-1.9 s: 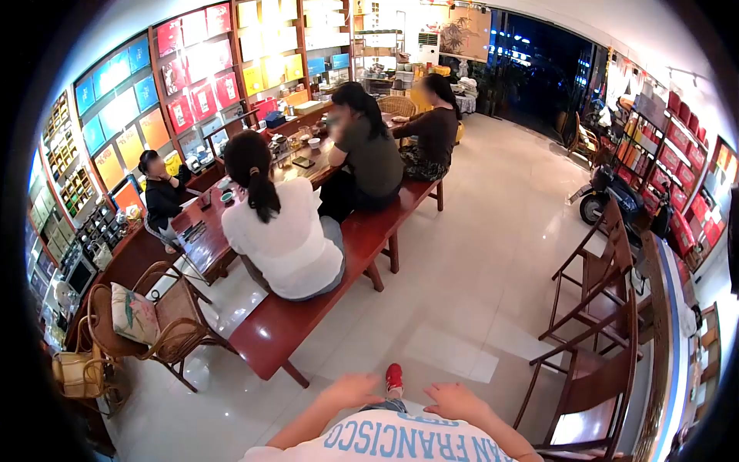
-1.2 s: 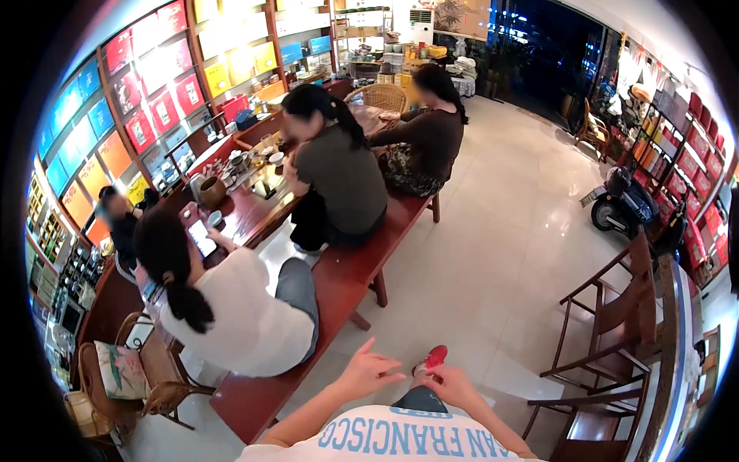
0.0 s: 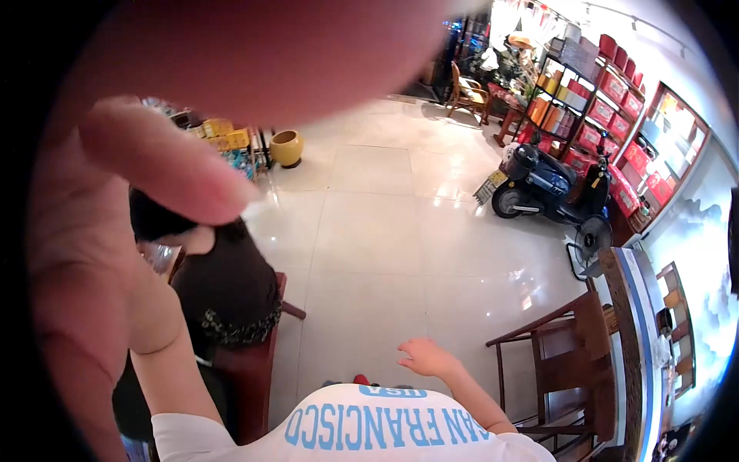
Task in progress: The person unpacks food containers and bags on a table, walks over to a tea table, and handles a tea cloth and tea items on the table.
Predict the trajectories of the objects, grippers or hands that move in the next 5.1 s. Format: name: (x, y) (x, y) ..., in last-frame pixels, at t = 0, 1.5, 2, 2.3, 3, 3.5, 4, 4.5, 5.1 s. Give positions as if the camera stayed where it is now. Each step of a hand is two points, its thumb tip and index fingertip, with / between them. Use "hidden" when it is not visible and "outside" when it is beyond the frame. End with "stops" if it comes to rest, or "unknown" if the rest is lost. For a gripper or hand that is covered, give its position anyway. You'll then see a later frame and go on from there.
left hand: (355, 223)/(368, 157) (269, 53)/(264, 38) (267, 122)/(259, 124) (253, 118)/(242, 124) (220, 119)/(212, 124) (195, 124)/(188, 132) (169, 126)/(163, 134) (148, 147)/(143, 156) (135, 153)/(131, 162)
right hand: (400, 362)/(401, 349) (317, 149)/(317, 150) (292, 138)/(292, 139) (281, 121)/(280, 123) (235, 118)/(231, 120) (200, 126)/(197, 130) (168, 129)/(164, 132) (148, 144)/(145, 147) (130, 157)/(127, 161)

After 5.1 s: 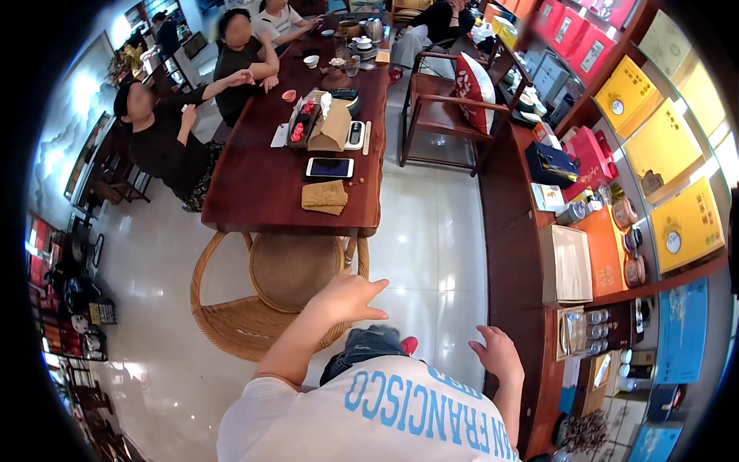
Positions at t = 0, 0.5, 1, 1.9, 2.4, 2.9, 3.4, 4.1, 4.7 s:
mustard-brown tea cloth: (324, 198) (324, 198) (324, 198) (324, 198) (324, 198) (324, 198) (325, 197) (381, 113) (387, 102)
left hand: (386, 319)/(384, 282) (398, 266)/(385, 243) (335, 124)/(336, 118) (348, 37)/(355, 33) (347, 28)/(356, 24) (321, 78)/(324, 75) (324, 196)/(320, 194) (366, 97)/(369, 96) (385, 86)/(380, 82)
right hand: (474, 344)/(482, 328) (485, 279)/(487, 266) (459, 180)/(457, 172) (440, 160)/(437, 154) (435, 165)/(433, 159) (436, 169)/(435, 163) (428, 168)/(427, 164) (393, 91)/(388, 95) (401, 87)/(395, 81)

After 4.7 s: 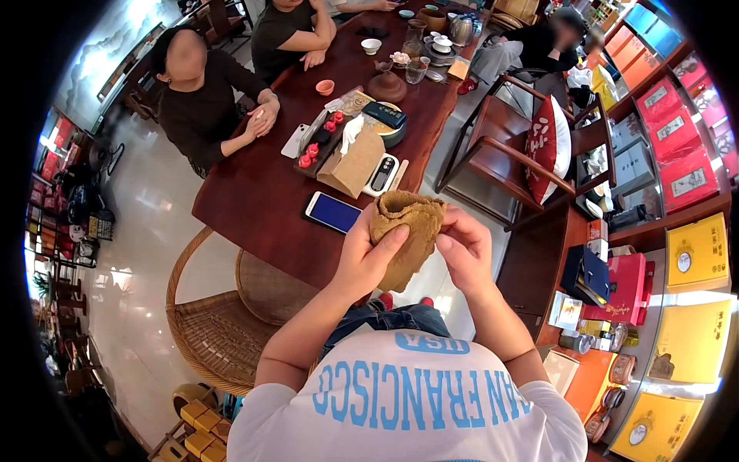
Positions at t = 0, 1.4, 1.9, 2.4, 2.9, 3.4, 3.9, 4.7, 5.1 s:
mustard-brown tea cloth: (405, 237) (411, 244) (414, 243) (418, 234) (434, 221) (429, 224) (395, 245) (324, 250) (322, 249)
right hand: (431, 240)/(427, 218) (447, 225)/(447, 185) (470, 194)/(468, 189) (439, 214)/(415, 199) (467, 148)/(445, 147) (459, 159)/(452, 152) (403, 280)/(386, 268) outside outside

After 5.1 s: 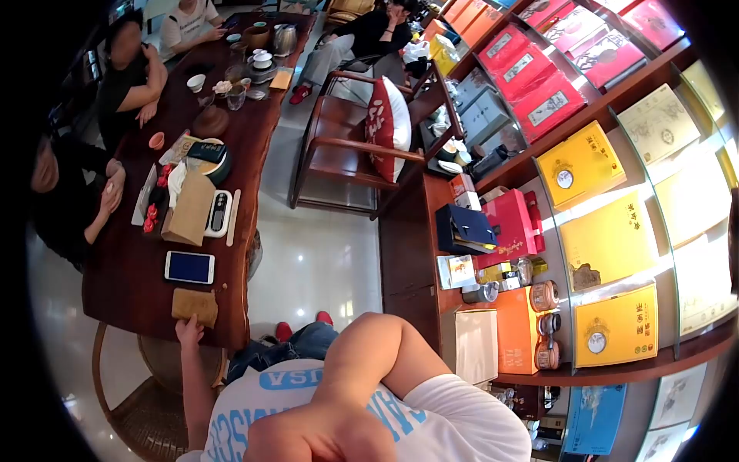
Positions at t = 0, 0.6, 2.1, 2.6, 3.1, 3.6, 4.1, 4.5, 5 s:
left hand: (192, 314)/(193, 317) (195, 315)/(200, 324) (271, 179)/(270, 181) (249, 133)/(247, 135) (241, 134)/(238, 138) (237, 138)/(236, 141) (221, 140)/(219, 145) stops
right hand: outside outside (424, 22)/(423, 21) outside outside outside (233, 118)/(237, 132) (220, 118)/(223, 131) (231, 113)/(233, 125)

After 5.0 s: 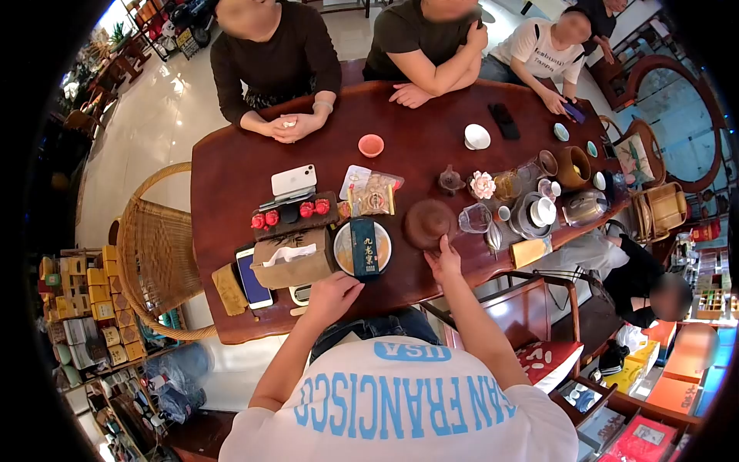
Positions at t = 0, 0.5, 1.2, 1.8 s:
left hand: (361, 288)/(357, 286) (349, 330)/(350, 324) (291, 365)/(292, 351) unknown
right hand: (445, 234)/(438, 238) (453, 365)/(453, 359) (571, 279)/(567, 272) unknown

